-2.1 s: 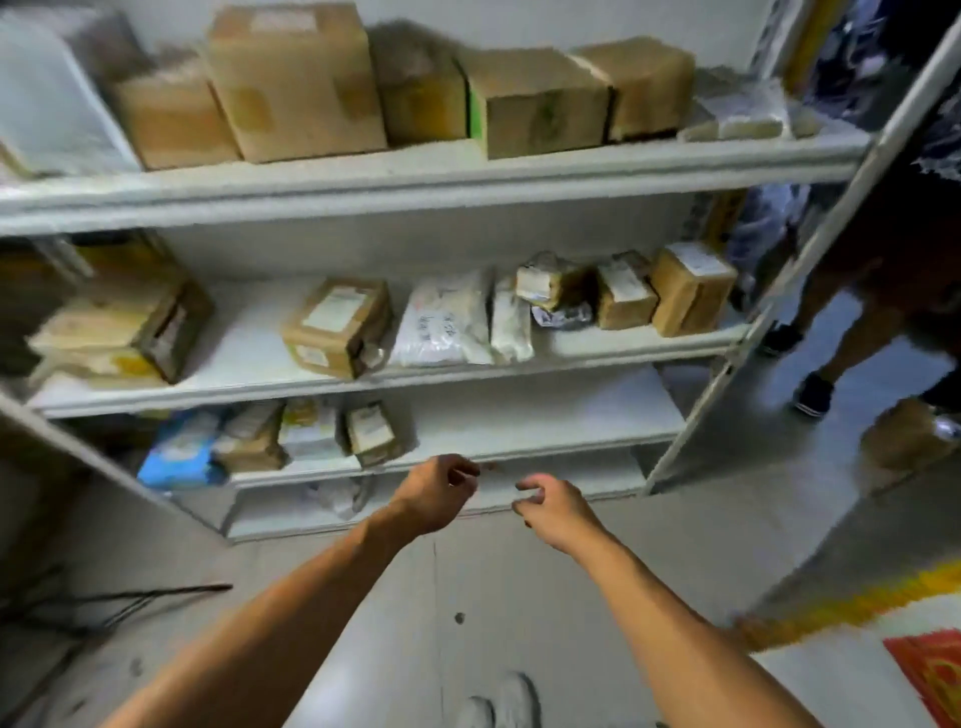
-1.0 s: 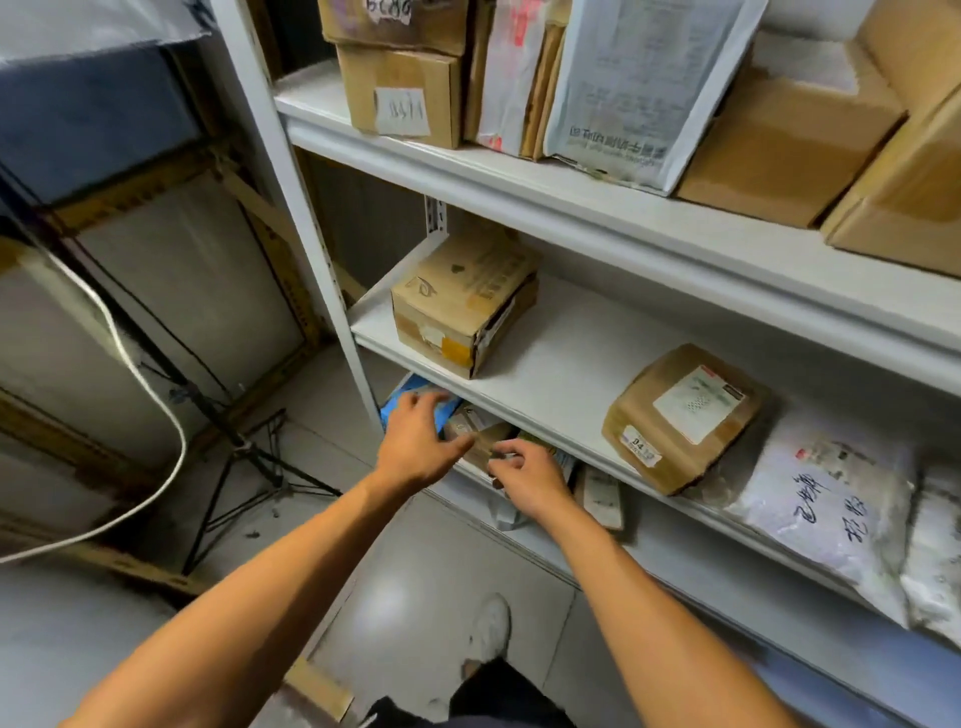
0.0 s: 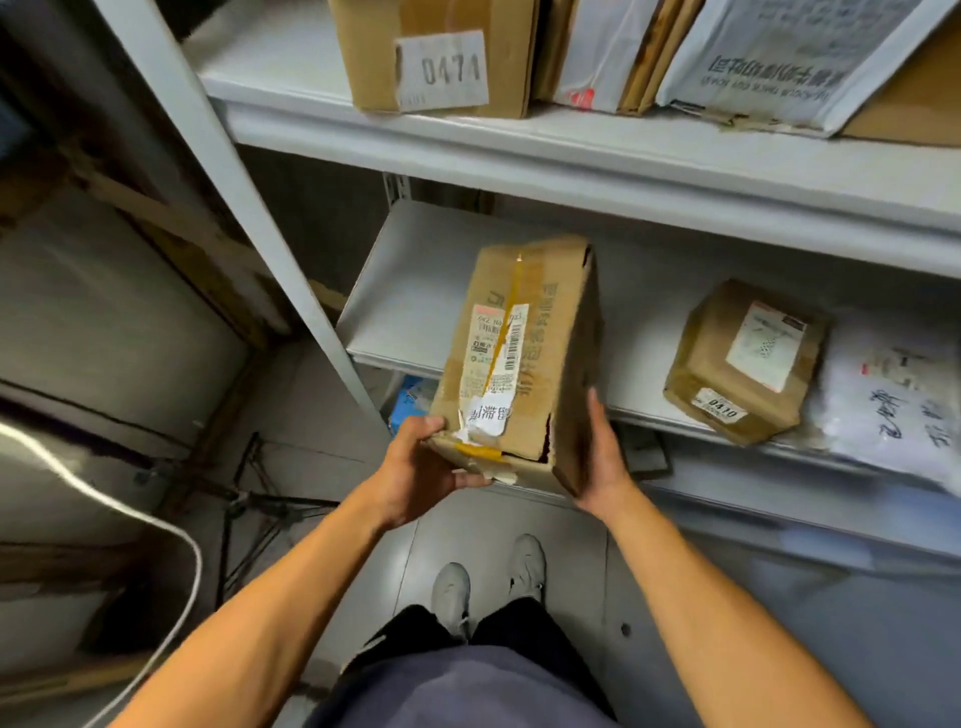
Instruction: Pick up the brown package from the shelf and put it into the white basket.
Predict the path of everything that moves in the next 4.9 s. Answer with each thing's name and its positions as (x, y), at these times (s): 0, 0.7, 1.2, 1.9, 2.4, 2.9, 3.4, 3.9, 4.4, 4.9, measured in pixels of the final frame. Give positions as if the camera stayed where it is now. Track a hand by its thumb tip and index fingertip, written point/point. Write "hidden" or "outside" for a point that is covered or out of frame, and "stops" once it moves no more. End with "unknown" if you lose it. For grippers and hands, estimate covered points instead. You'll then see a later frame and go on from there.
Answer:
worn cardboard box with yellow tape: (518, 360) (718, 513) outside outside outside outside outside outside outside outside
left hand: (460, 427)/(494, 419) (639, 575)/(661, 492) outside outside outside outside outside outside outside outside
right hand: (579, 384)/(529, 394) (765, 600)/(699, 529) outside outside outside outside outside outside outside outside

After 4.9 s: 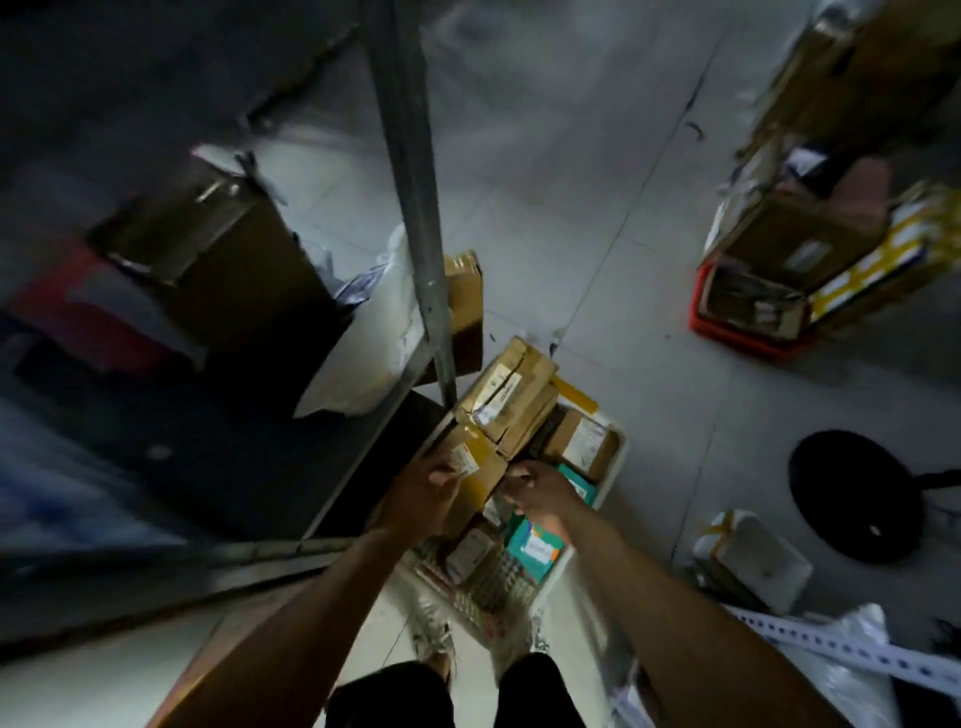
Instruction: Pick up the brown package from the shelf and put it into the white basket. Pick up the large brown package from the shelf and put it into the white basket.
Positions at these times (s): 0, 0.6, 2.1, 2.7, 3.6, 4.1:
left hand: (451, 481)/(456, 479) outside unknown
right hand: (503, 493)/(507, 480) outside unknown

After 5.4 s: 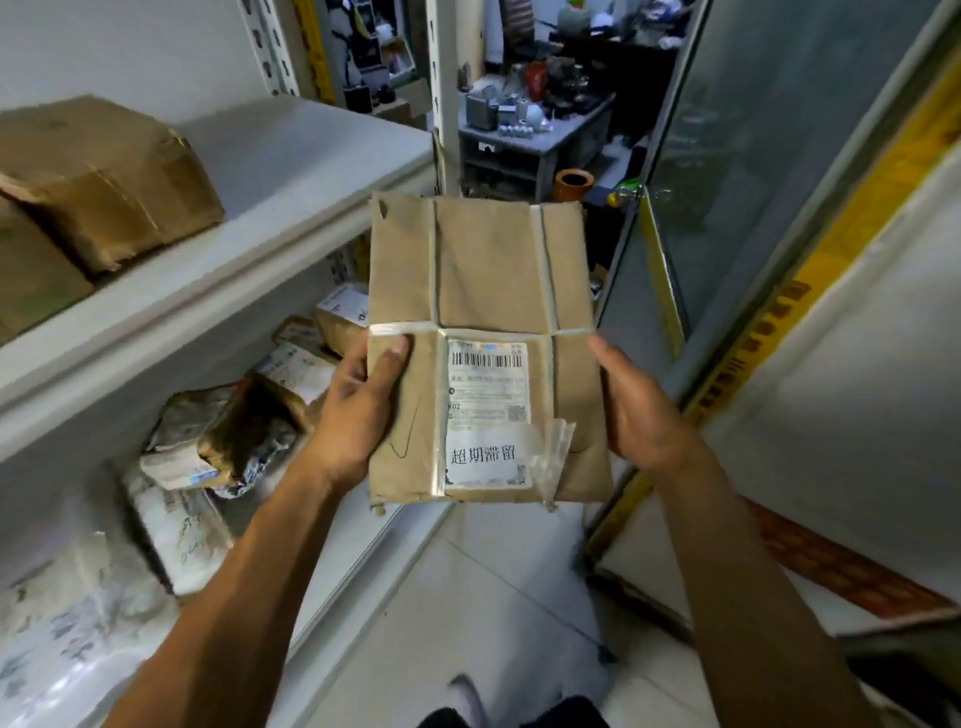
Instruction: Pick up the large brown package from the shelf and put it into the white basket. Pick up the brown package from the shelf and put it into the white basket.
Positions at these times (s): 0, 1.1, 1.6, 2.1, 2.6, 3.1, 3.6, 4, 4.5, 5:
flat brown parcel tied with string: (486, 348) outside outside outside outside outside stops
left hand: (407, 334)/(415, 329) outside outside outside outside outside outside (859, 644)/(847, 628) (373, 448)/(375, 435) (68, 379)/(82, 364)
right hand: (579, 330)/(548, 330) outside outside outside outside outside outside (893, 709)/(874, 682) (444, 454)/(434, 446) (15, 206)/(90, 115)

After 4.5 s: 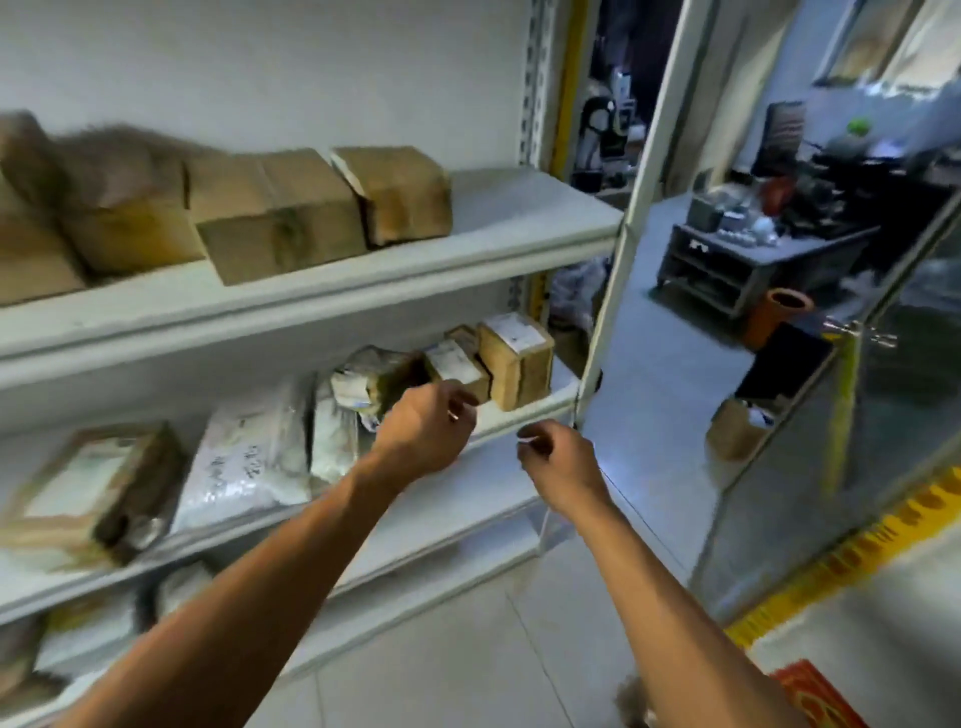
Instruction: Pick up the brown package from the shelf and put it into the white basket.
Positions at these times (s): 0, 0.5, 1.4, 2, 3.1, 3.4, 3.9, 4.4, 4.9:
small narrow brown box: (393, 192) (393, 192) (395, 193) (522, 343) outside outside outside outside outside
left hand: (469, 413)/(474, 407) (329, 288)/(338, 283) (374, 281)/(376, 284) (466, 237)/(486, 241) outside outside outside outside outside
right hand: (519, 449)/(515, 440) (349, 192)/(402, 153) (355, 185)/(428, 176) (573, 344)/(511, 339) outside outside outside outside outside

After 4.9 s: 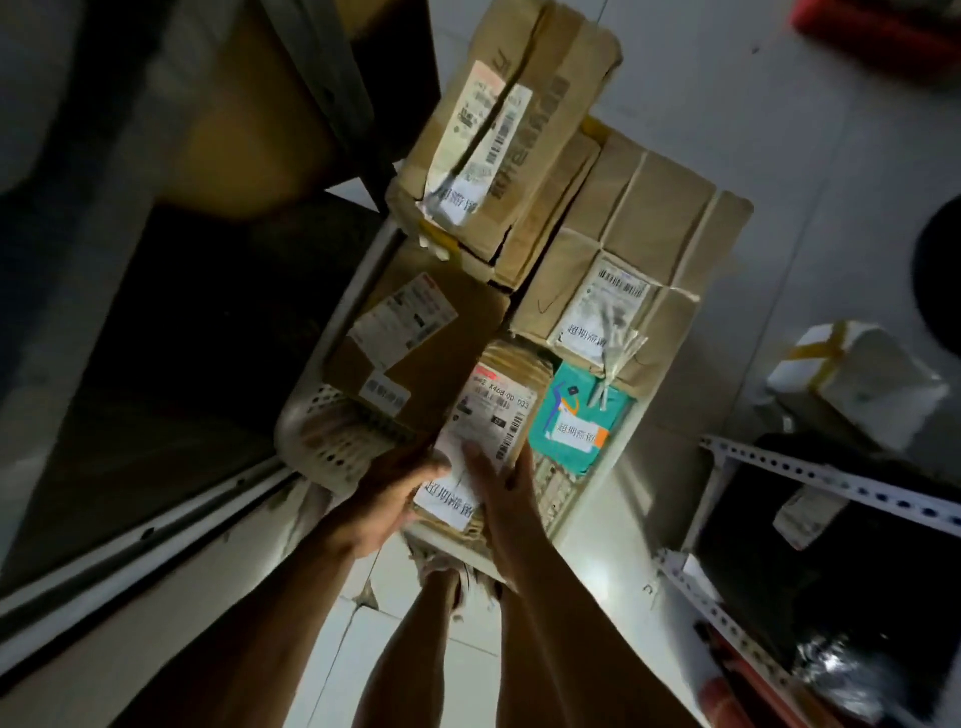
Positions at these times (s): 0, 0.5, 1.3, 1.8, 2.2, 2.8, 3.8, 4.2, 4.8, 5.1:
small narrow brown box: (483, 438) (494, 402) (482, 408) stops
left hand: (457, 464)/(456, 443) (465, 428)/(458, 419) (454, 452)/(449, 451) outside unknown
right hand: (463, 445)/(493, 421) (474, 438)/(483, 422) (469, 467)/(467, 463) outside unknown

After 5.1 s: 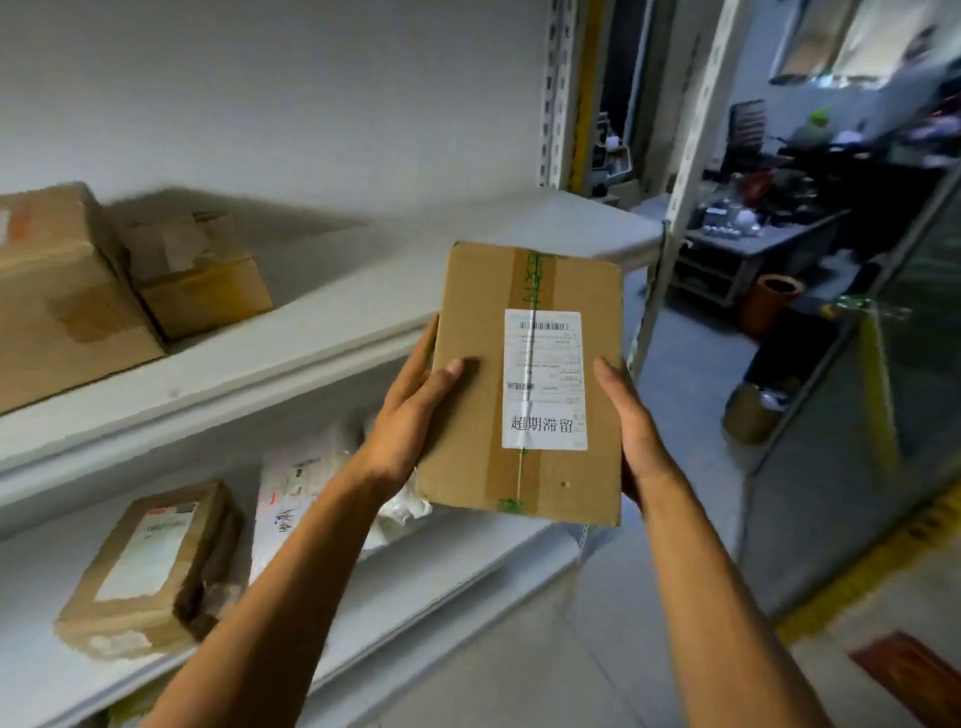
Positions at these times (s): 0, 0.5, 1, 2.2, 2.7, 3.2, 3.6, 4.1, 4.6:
brown box with green-printed tape: (526, 383) outside outside outside outside outside outside outside hidden
left hand: (468, 359)/(446, 315) outside outside outside outside outside outside outside (789, 711)/(787, 685)
right hand: (585, 362)/(578, 343) outside outside outside outside outside outside outside outside

